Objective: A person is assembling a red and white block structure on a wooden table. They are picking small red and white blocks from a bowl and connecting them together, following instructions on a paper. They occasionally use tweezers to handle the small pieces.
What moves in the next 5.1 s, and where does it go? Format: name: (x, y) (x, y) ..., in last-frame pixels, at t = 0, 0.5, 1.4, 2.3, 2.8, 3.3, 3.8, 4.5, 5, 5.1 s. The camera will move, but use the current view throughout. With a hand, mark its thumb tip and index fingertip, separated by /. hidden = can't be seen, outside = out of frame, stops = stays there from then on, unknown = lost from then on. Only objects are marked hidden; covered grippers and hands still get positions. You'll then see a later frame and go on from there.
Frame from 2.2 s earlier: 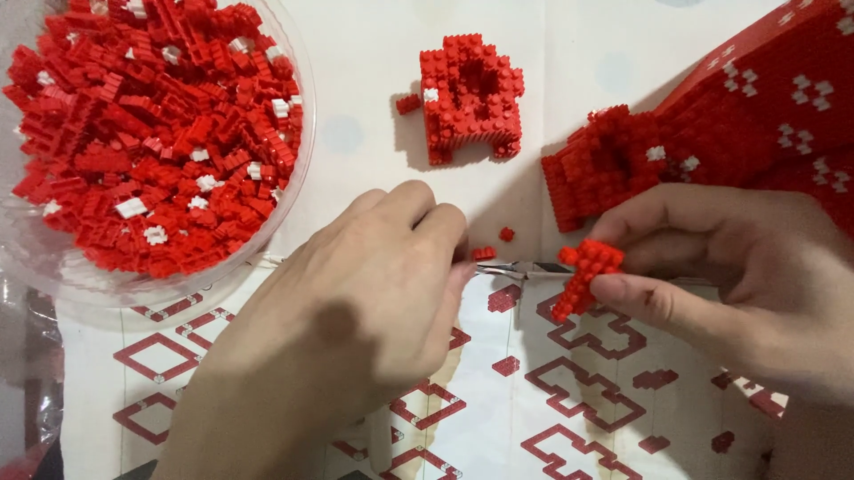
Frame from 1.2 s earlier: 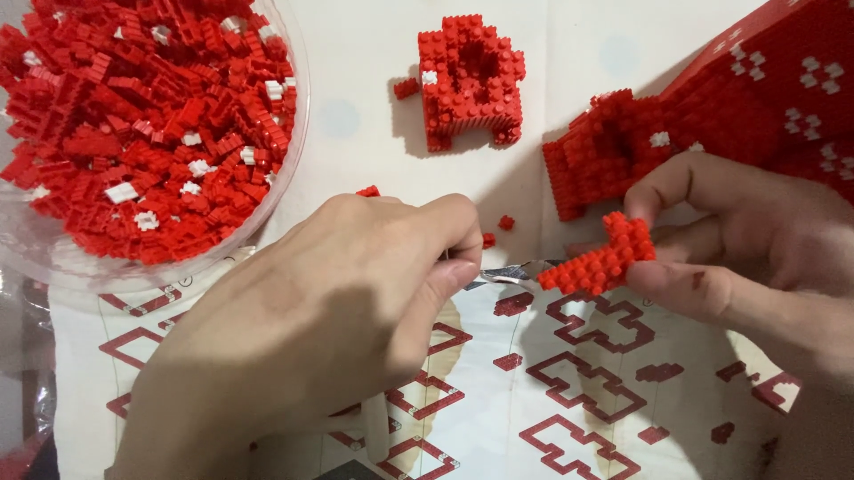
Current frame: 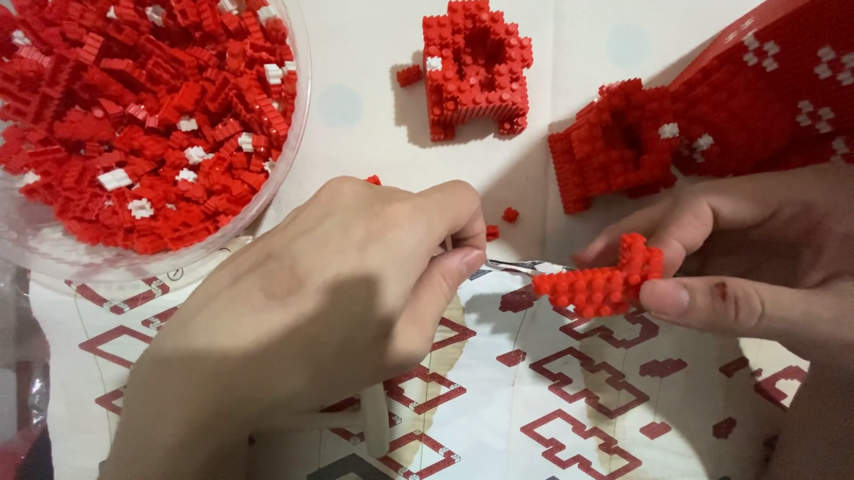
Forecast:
L-shaped red block assembly: (603, 281) (607, 281) (628, 288) (626, 288) (629, 289) (626, 291) (626, 290) (574, 208) (624, 206) (605, 219)
left hand: (464, 253)/(436, 284) (462, 255)/(435, 286) (458, 255)/(450, 288) (458, 252)/(459, 280) (454, 256)/(459, 283) (458, 256)/(453, 279) (459, 254)/(456, 280) (562, 242)/(527, 245) (610, 238)/(578, 218) (595, 240)/(574, 215)
right hand: (640, 294)/(637, 300) (659, 281)/(637, 291) (701, 288)/(658, 289) (698, 285)/(657, 283) (695, 291)/(659, 291) (693, 293)/(648, 292) (698, 290)/(655, 293) (599, 241)/(602, 153) (626, 228)/(617, 187) (614, 234)/(609, 193)

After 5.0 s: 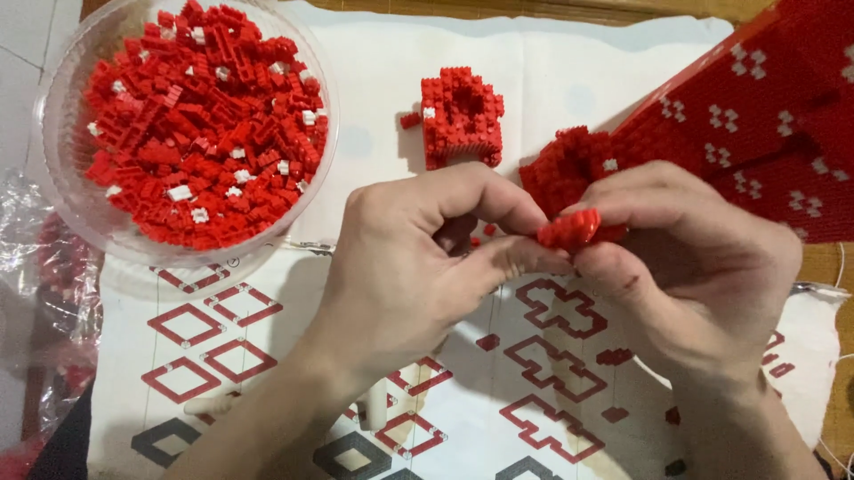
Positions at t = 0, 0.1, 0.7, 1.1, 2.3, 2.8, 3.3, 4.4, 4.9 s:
L-shaped red block assembly: (576, 229) (564, 239) (580, 239) (575, 217) (578, 216) (586, 215) (590, 206) stops
left hand: (566, 252)/(543, 237) (557, 255)/(541, 236) (566, 282)/(542, 241) (579, 262)/(540, 233) (553, 221)/(545, 209) (543, 237)/(550, 206) (559, 224)/(579, 185) (555, 225)/(568, 182) (557, 227)/(568, 188)
right hand: (579, 245)/(573, 216) (570, 250)/(568, 221) (570, 248)/(577, 227) (571, 228)/(575, 206) (575, 236)/(585, 210) (600, 232)/(586, 207) (606, 225)/(605, 208) (602, 230)/(607, 212) (603, 234)/(608, 207)

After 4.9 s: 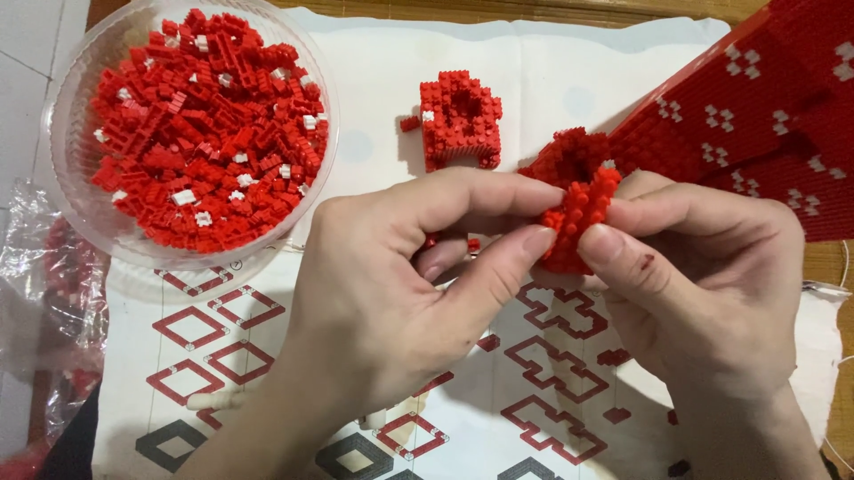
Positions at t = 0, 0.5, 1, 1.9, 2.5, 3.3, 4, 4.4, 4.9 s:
L-shaped red block assembly: (582, 220) (572, 225) (562, 223) (569, 222) (593, 204) (581, 212) (572, 212) (571, 214) (564, 213)
tiny red brick: (550, 220) (539, 224) (533, 222) (537, 222) (541, 222) (547, 221) (536, 226) (534, 226) (527, 227)
small red brick: (431, 241) (424, 236) (420, 233) (426, 233) (437, 254) (419, 234) stops
left hand: (543, 240)/(555, 199) (534, 246)/(546, 216) (533, 243)/(534, 219) (531, 242)/(538, 215) (567, 252)/(564, 200) (549, 246)/(557, 192) (546, 252)/(541, 223) (543, 250)/(537, 222) (545, 257)/(526, 233)
right hand: (594, 244)/(599, 217) (584, 251)/(592, 219) (571, 246)/(579, 219) (585, 239)/(584, 211) (604, 236)/(614, 207) (587, 239)/(598, 210) (580, 239)/(589, 207) stops

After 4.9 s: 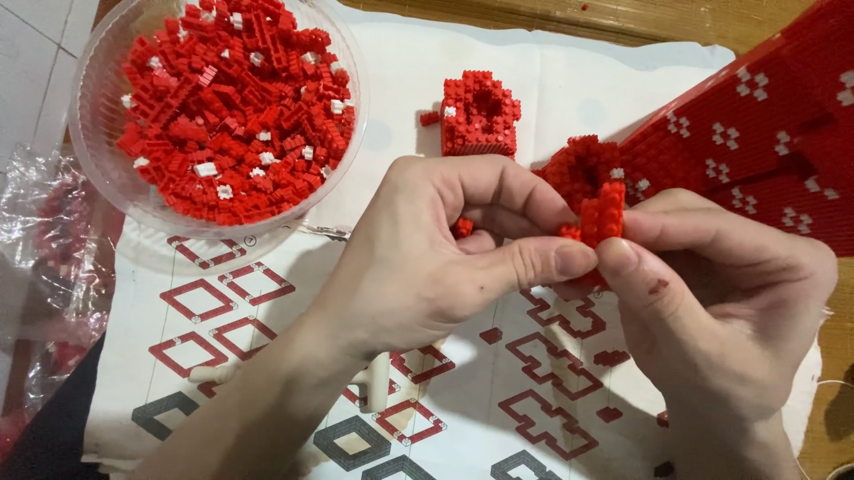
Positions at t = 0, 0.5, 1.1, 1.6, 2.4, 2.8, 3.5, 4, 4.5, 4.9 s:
L-shaped red block assembly: (602, 221) (589, 210) (580, 214) (579, 231) (606, 220) (640, 293) (690, 342) (686, 296) (670, 274) (659, 267)
tiny red brick: (570, 232) (557, 218) (550, 219) (549, 230) hidden hidden hidden (650, 289) (632, 276) (621, 254)
left hand: (588, 261)/(565, 238) (578, 239)/(559, 219) (558, 232)/(566, 212) (573, 258)/(572, 224) (602, 271)/(615, 224) (594, 272)/(627, 248) (660, 354)/(662, 311) (620, 283)/(648, 270) (614, 273)/(630, 247) (602, 264)/(620, 249)
right hand: (612, 250)/(619, 225) (607, 224)/(605, 213) (588, 234)/(610, 207) (591, 251)/(613, 229) (635, 211)/(653, 205) (718, 351)/(670, 253) (683, 323)/(698, 315) (708, 295)/(694, 264) (692, 272)/(699, 257) (663, 265)/(684, 255)

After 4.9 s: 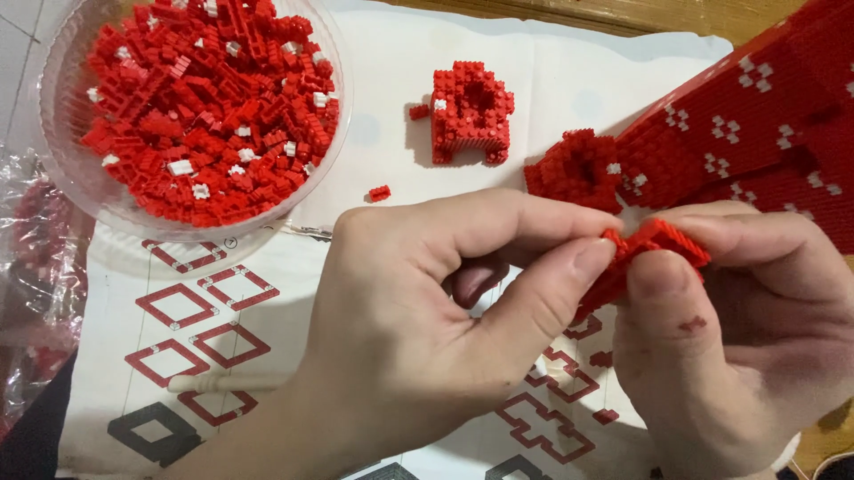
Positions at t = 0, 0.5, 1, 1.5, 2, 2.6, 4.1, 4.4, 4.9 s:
L-shaped red block assembly: (651, 253) (652, 246) (614, 210) (613, 222) (655, 299) (626, 254) (611, 220) (631, 203) (632, 181)
tiny red brick: (612, 240) (619, 239) (577, 200) hidden hidden hidden hidden hidden hidden
left hand: (594, 250)/(612, 235) (598, 253)/(617, 226) (566, 211)/(572, 200) (580, 220)/(587, 202) (634, 317)/(669, 295) (625, 276)/(601, 257) (551, 178)/(543, 143) (511, 173)/(561, 139) (456, 191)/(547, 181)
right hand: (655, 252)/(676, 242) (654, 244)/(673, 240) (604, 210)/(630, 194) (599, 251)/(634, 198) (650, 371)/(654, 288) (584, 308)/(704, 253) (578, 246)/(604, 204) (604, 234)/(626, 157) (636, 194)/(645, 138)

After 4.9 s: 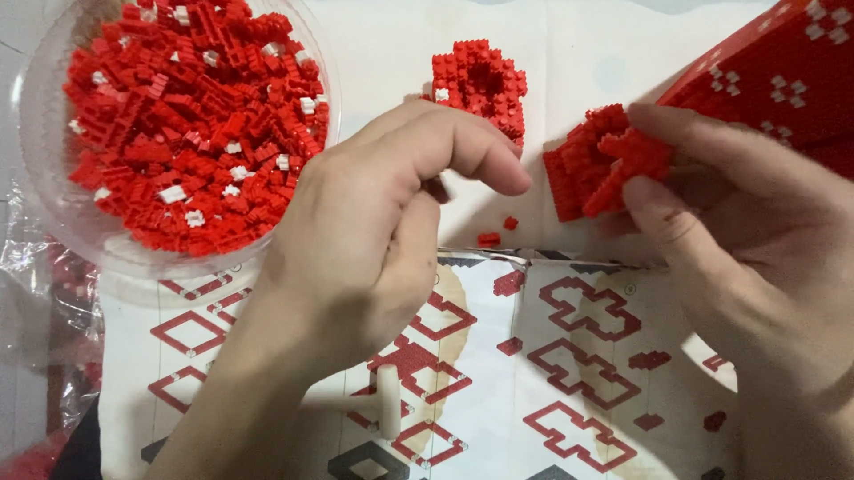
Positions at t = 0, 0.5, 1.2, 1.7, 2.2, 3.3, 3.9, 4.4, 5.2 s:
L-shaped red block assembly: (627, 167) (634, 166) (612, 203) (639, 180) (631, 198) (639, 192) (650, 169) (638, 176) (631, 192)
small red brick: hidden (486, 201) (495, 198) (501, 197) (521, 231) hidden (467, 187) stops
left hand: (407, 206)/(511, 186) (473, 165)/(507, 143) (505, 197)/(545, 187) (503, 214)/(525, 179) (539, 256)/(552, 212) (461, 219)/(480, 263) (378, 302)/(452, 283) (480, 263)/(478, 241) (208, 136)/(226, 115)
right hand: (632, 181)/(640, 114) (641, 180)/(652, 116) (644, 199)/(622, 179) (674, 192)/(656, 122) (684, 185)/(639, 145) (691, 182)/(655, 139) (673, 182)/(682, 122) (660, 184)/(661, 128) (701, 167)/(645, 138)

